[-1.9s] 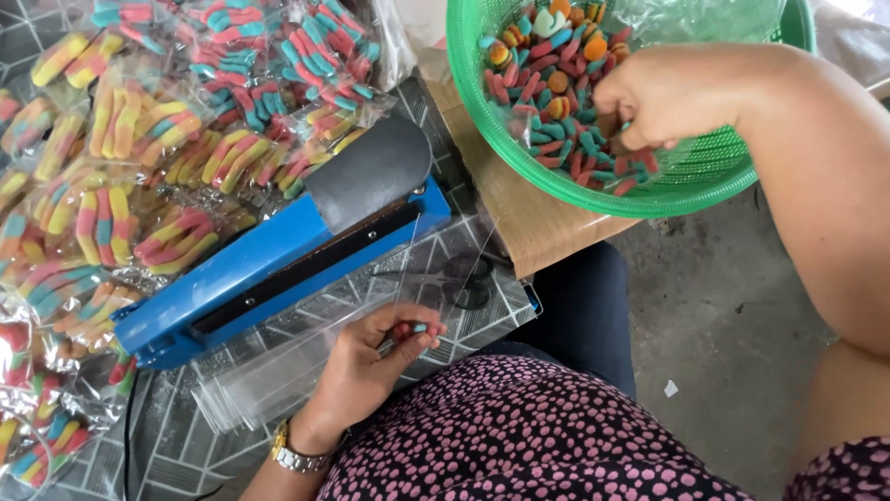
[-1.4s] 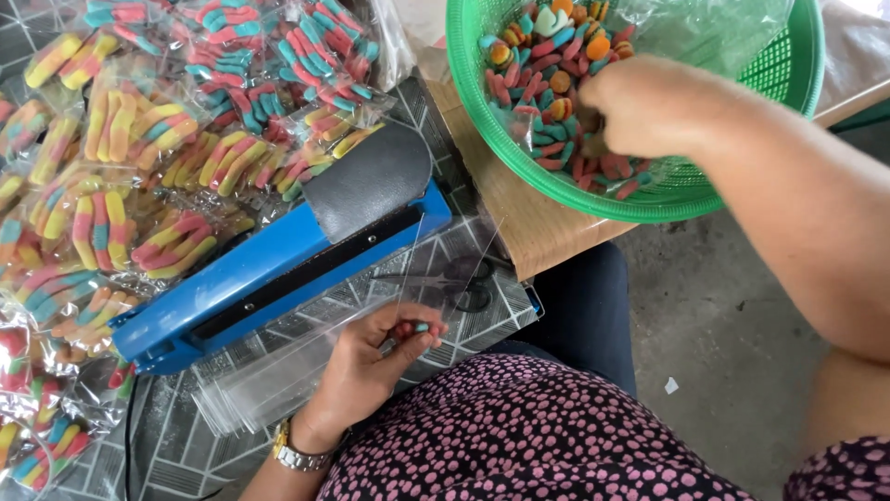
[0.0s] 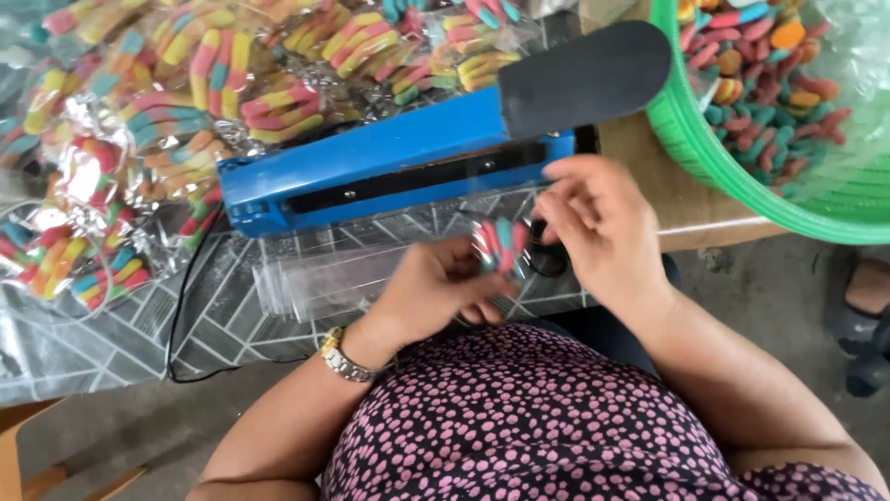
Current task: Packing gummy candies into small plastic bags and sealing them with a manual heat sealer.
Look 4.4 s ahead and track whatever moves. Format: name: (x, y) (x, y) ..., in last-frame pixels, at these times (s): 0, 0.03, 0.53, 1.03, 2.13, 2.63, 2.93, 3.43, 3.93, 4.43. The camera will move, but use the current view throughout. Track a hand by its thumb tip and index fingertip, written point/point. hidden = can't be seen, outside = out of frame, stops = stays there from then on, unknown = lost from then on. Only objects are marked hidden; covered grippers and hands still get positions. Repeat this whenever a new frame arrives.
small clear plastic bag of gummy worms: (498, 239) (484, 229) (426, 201) stops
blue heat sealer arm with black handle: (438, 134) (438, 134) (412, 136) (413, 151) (403, 162) stops
left hand: (502, 282)/(495, 278) (494, 270)/(488, 266) (438, 242)/(437, 235) (435, 247)/(423, 251) (435, 243)/(451, 240) (431, 235)/(451, 244) (429, 231)/(444, 236) stops
right hand: (546, 202)/(551, 178) (551, 198)/(565, 160) (452, 165)/(450, 143) (430, 35)/outside (445, 84)/(455, 44) (444, 82)/(454, 55) (443, 83)/(451, 53) (444, 85)/(452, 55) stops

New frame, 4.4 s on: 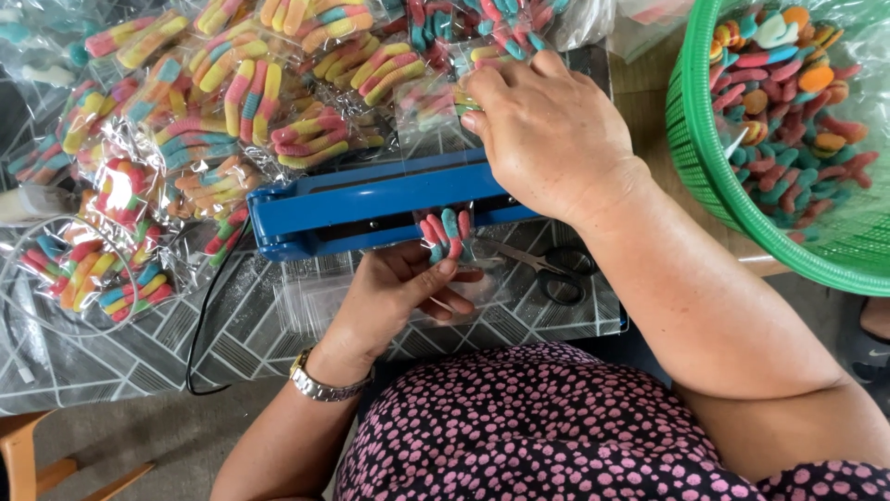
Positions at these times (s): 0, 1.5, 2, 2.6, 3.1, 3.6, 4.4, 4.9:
small clear plastic bag of gummy worms: (445, 228) (438, 229) (432, 233) (445, 226) (444, 225) (435, 231) (417, 231) (411, 234)
blue heat sealer arm with black handle: (424, 189) (467, 166) (467, 166) (467, 166) (467, 166) (467, 166) (422, 203) (429, 184)
left hand: (454, 265)/(467, 265) (452, 258)/(463, 271) (448, 265)/(459, 267) (450, 260)/(466, 259) (455, 255)/(465, 260) (447, 263)/(452, 255) (425, 261)/(430, 273) (421, 267)/(428, 277)
right hand: (470, 119)/(482, 93) (440, 287)/(451, 194) (408, 286)/(415, 209) (488, 176)/(498, 148) (474, 195)/(502, 223) (497, 194)/(504, 210) (467, 174)/(481, 156) (478, 89)/(488, 40)

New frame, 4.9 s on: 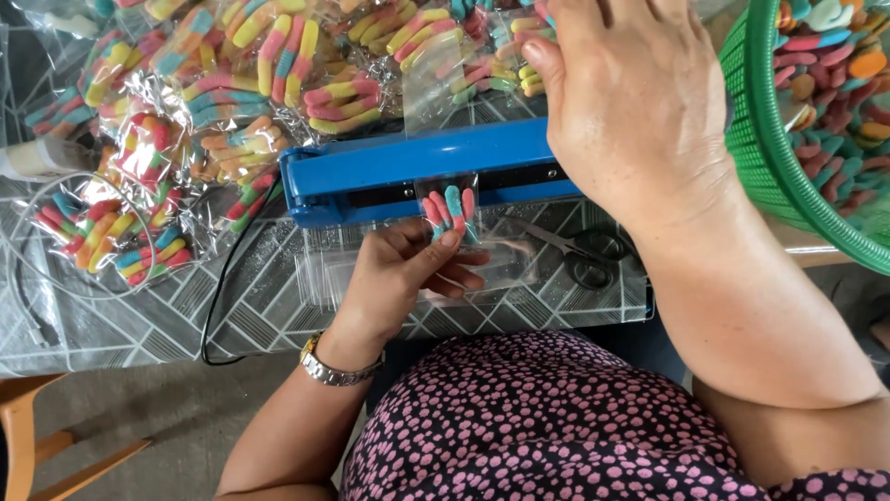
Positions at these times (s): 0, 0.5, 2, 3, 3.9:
blue heat sealer arm with black handle: (473, 149) (464, 157) (459, 163) (479, 150) (521, 134)
right hand: (534, 48)/outside (527, 81)/(549, 55) (520, 88)/(543, 66) (526, 60)/(542, 46) (505, 209)/(470, 174)

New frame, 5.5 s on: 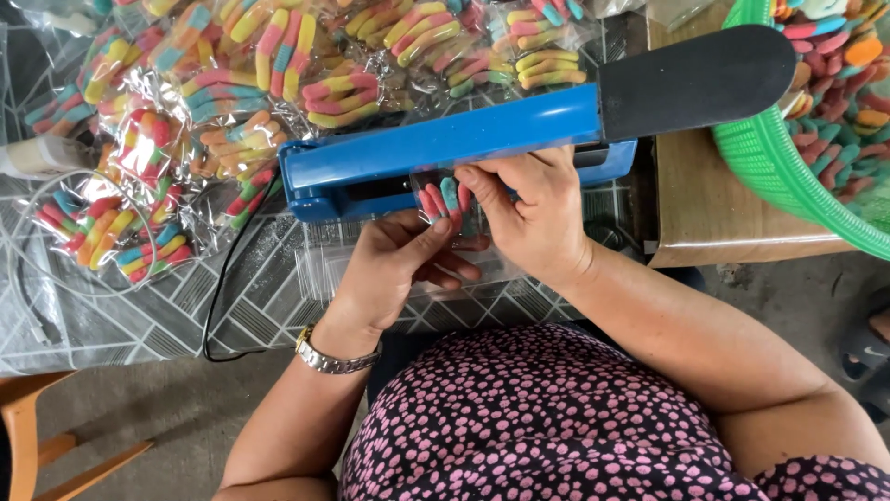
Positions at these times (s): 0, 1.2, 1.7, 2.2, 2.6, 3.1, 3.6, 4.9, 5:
small clear plastic bag of gummy worms: (442, 193) (444, 208) stops
blue heat sealer arm with black handle: (517, 124) (478, 140) (470, 147) (463, 151) (463, 151) (462, 152) (463, 152) (486, 142) (497, 139)
left hand: (453, 222)/(459, 233) (451, 250)/(465, 254) (452, 253)/(468, 251) (453, 251)/(466, 236) (455, 251)/(465, 238) (456, 253)/(463, 239) (456, 250)/(464, 238) (454, 248)/(459, 242) (455, 248)/(459, 245)
right hand: (461, 177)/(462, 176) (560, 3)/outside (543, 37)/(550, 35) (536, 55)/(537, 47) (531, 62)/(540, 39) (530, 67)/(534, 31) (528, 68)/(538, 41) (545, 27)/(565, 28) (573, 54)/(591, 78)

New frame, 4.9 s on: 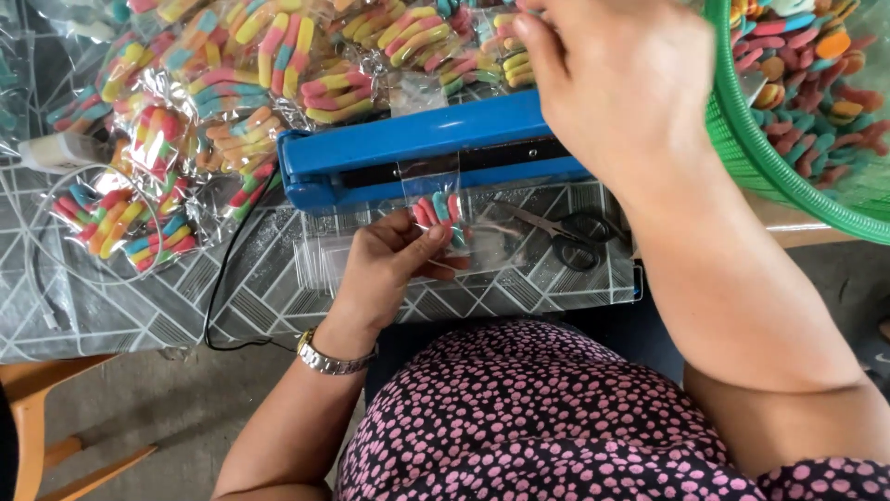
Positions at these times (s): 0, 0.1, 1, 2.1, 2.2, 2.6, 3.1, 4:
small clear plastic bag of gummy worms: (434, 195) (435, 196) (428, 199) (437, 196) (438, 195) (431, 194) (454, 221) (505, 275)
blue heat sealer arm with black handle: (470, 128) (477, 122) (494, 104) stops
left hand: (444, 234)/(449, 229) (444, 232)/(449, 232) (441, 236)/(451, 234) (446, 227)/(459, 226) (448, 228)/(459, 228) (448, 227)/(456, 230) (463, 271)/(476, 246) (494, 257)/(500, 250)
right hand: (520, 19)/(538, 19) (544, 40)/(560, 61) (458, 208)/(422, 153) (455, 150)/(459, 137) (446, 152)/(450, 144) (433, 166)/(434, 160) (478, 229)/(500, 146) (521, 238)/(528, 186)

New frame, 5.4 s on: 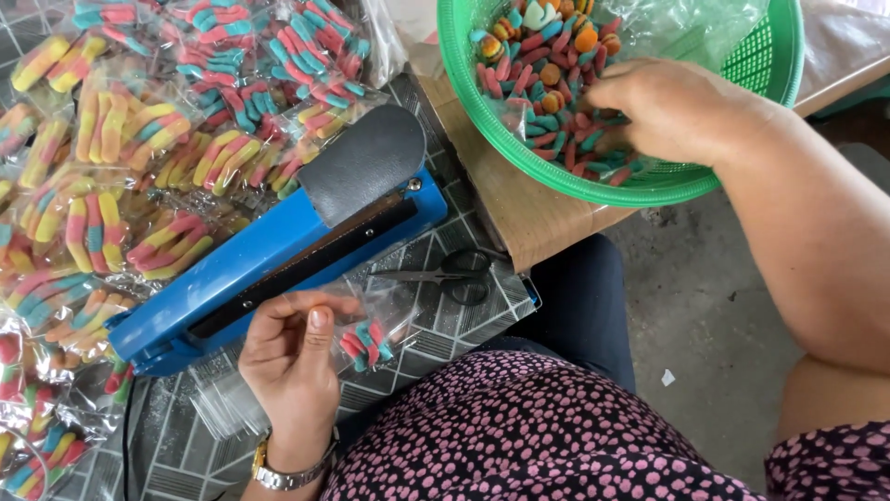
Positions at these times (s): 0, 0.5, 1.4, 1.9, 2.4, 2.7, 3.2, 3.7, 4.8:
small clear plastic bag of gummy worms: (370, 331) (372, 330) (371, 329) (373, 331) (374, 332) (374, 332) (375, 330) (379, 324) (385, 317)
pink and blue gummy worms: hidden hidden (626, 103) (613, 105) (645, 137) (642, 141) (629, 111) (644, 140) (629, 90)
left hand: (324, 310)/(320, 301) (327, 307)/(328, 299) (341, 307)/(334, 283) (337, 315)/(332, 301) (337, 312)/(334, 298) (338, 312)/(334, 299) (331, 314)/(326, 301) (334, 308)/(326, 299) (339, 287)/(340, 291)
right hand: (601, 146)/(584, 108) (601, 158)/(620, 143) (640, 111)/(622, 101) (629, 100)/(617, 86) (607, 176)/(624, 153) (649, 165)/(630, 154) (640, 122)/(630, 107) (637, 164)/(625, 149) (625, 112)/(616, 110)

